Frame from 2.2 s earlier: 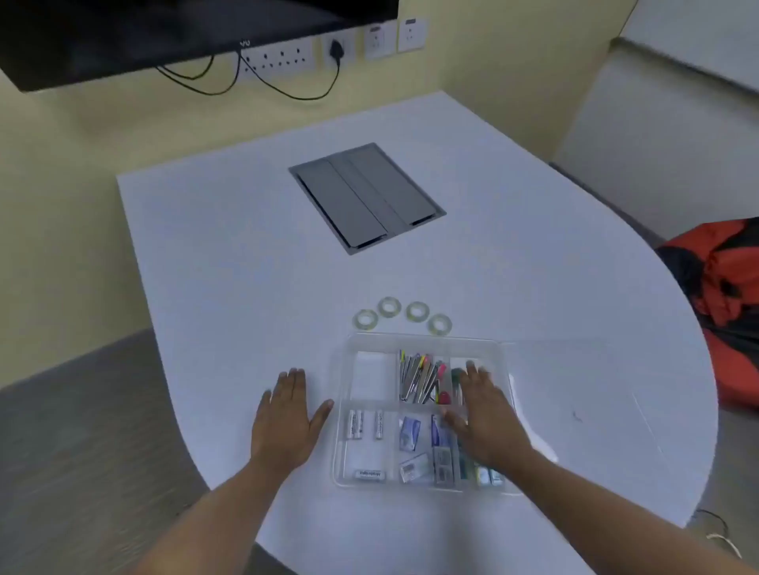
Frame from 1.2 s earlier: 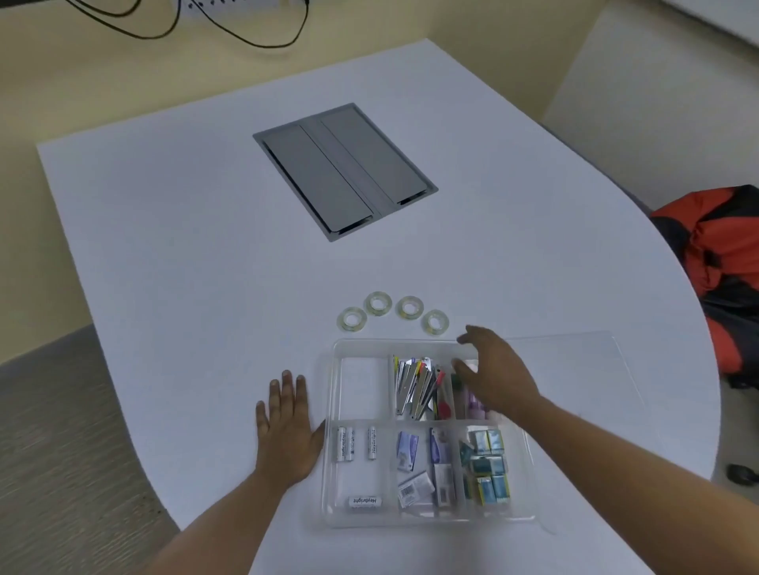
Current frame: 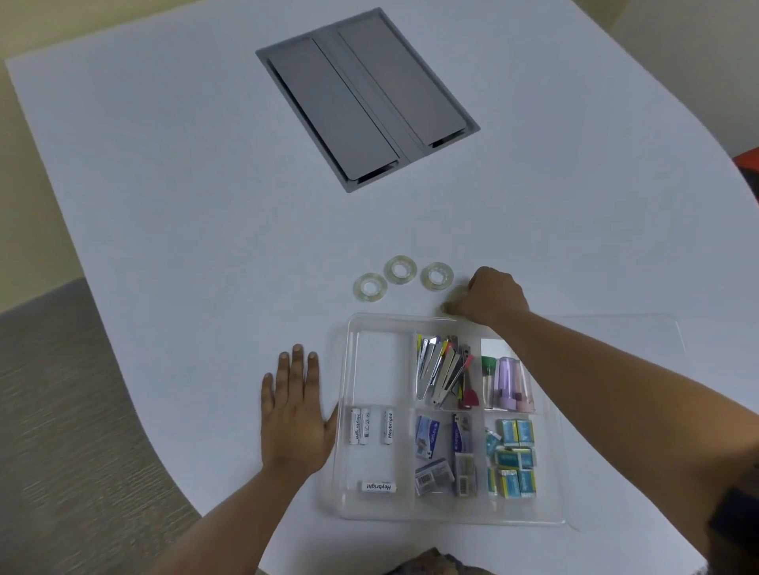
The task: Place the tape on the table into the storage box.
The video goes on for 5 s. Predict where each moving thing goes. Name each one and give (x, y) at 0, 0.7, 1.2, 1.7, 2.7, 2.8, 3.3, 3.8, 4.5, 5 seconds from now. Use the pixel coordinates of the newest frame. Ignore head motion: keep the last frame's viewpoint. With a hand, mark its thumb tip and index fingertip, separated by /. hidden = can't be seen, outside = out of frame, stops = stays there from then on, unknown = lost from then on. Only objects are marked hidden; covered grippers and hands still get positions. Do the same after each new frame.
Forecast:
clear tape roll: (458, 296) (393, 365) (390, 385) stops
clear tape roll: (436, 276) (436, 276) (436, 276) (437, 277) (396, 309) (391, 334) (393, 353) stops
left hand: (336, 395)/(308, 358) (336, 396)/(309, 358) (337, 396)/(310, 356) (335, 401)/(307, 354) (337, 399)/(309, 354) (336, 398)/(308, 354) (336, 398)/(309, 354) (338, 401)/(310, 354) (377, 283)/(358, 265) (376, 293)/(365, 269)
right hand: (445, 310)/(471, 297) (386, 384)/(386, 342) (399, 387)/(387, 365) (432, 288)/(438, 277) (391, 330)/(395, 291) (387, 351)/(389, 321) (402, 365)/(404, 365) (425, 363)/(431, 329) (441, 362)/(456, 314) (444, 361)/(455, 313)

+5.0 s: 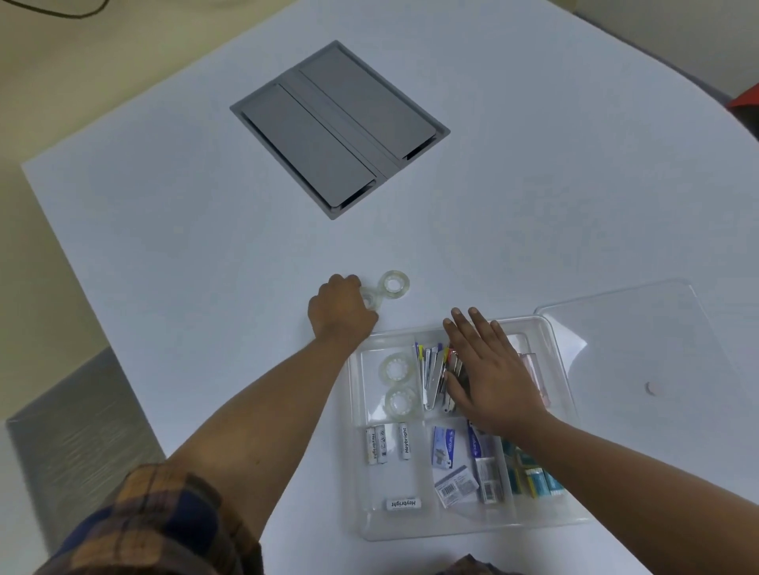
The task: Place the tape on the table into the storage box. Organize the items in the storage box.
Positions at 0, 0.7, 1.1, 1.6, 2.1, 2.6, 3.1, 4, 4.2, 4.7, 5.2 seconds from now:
clear tape roll: (366, 300) (380, 398) (378, 399) (378, 399) (378, 399) (378, 399) (378, 399) (375, 399) hidden hidden hidden
clear tape roll: (394, 283) (394, 283) (394, 283) (396, 283) (387, 326) (374, 377) (374, 380) (384, 379) (386, 378) (394, 362) (384, 362)
left hand: (372, 312)/(358, 291) (397, 407)/(371, 381) (392, 315)/(376, 293) (399, 298)/(393, 269) (391, 347)/(380, 334) (386, 387)/(380, 384) (336, 400)/(300, 371) (342, 407)/(299, 370) stops
right hand: (448, 368)/(450, 318) (449, 369)/(450, 319) (449, 368)/(450, 318) (450, 368)/(451, 318) (449, 368)/(449, 319) (451, 370)/(450, 319) (426, 380)/(417, 348) (397, 395)/(383, 397) (397, 386)/(393, 383) (419, 372)/(407, 375) (409, 374)/(401, 377)

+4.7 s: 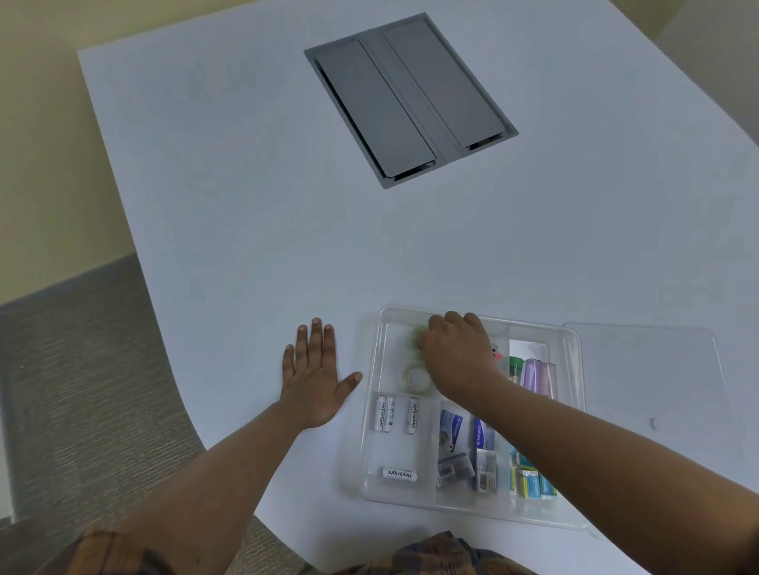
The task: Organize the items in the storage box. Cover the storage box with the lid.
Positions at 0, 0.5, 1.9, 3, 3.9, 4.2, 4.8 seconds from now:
clear plastic lid: (655, 423) (655, 423) (655, 423) (655, 423) (655, 423) (656, 427) (745, 330)
left hand: (357, 370)/(323, 325) (357, 370)/(323, 325) (357, 370)/(324, 325) (356, 370)/(322, 326) (449, 436)/(439, 381) (588, 522)/(586, 453) (657, 454)/(641, 378)
right hand: (444, 354)/(430, 354) (434, 353)/(423, 355) (423, 373)/(420, 359) (427, 373)/(415, 340) (607, 511)/(615, 493) (609, 545)/(603, 537) outside

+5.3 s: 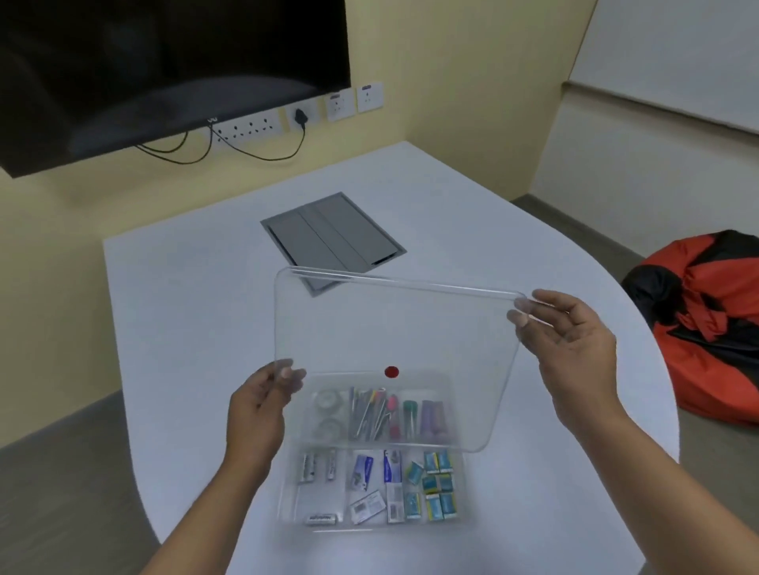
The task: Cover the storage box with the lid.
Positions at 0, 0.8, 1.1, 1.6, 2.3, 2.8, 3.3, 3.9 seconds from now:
clear plastic lid: (393, 362) (390, 446) (391, 441) (383, 446) (383, 445) (380, 434) (382, 417) (381, 418)
clear compartment storage box: (376, 448) (376, 448) (376, 448) (376, 448) (378, 452) (376, 437) (378, 420) (378, 422)
left hand: (290, 370)/(297, 364) (312, 462)/(285, 426) (310, 458)/(288, 421) (294, 454)/(291, 460) (310, 457)/(296, 390) (296, 474)/(307, 372) (303, 475)/(312, 385) (305, 488)/(311, 391)
right hand: (517, 317)/(533, 293) (421, 408)/(451, 375) (420, 407)/(449, 374) (466, 429)/(468, 458) (433, 444)/(447, 388) (427, 456)/(446, 365) (432, 485)/(431, 382) (439, 500)/(433, 392)

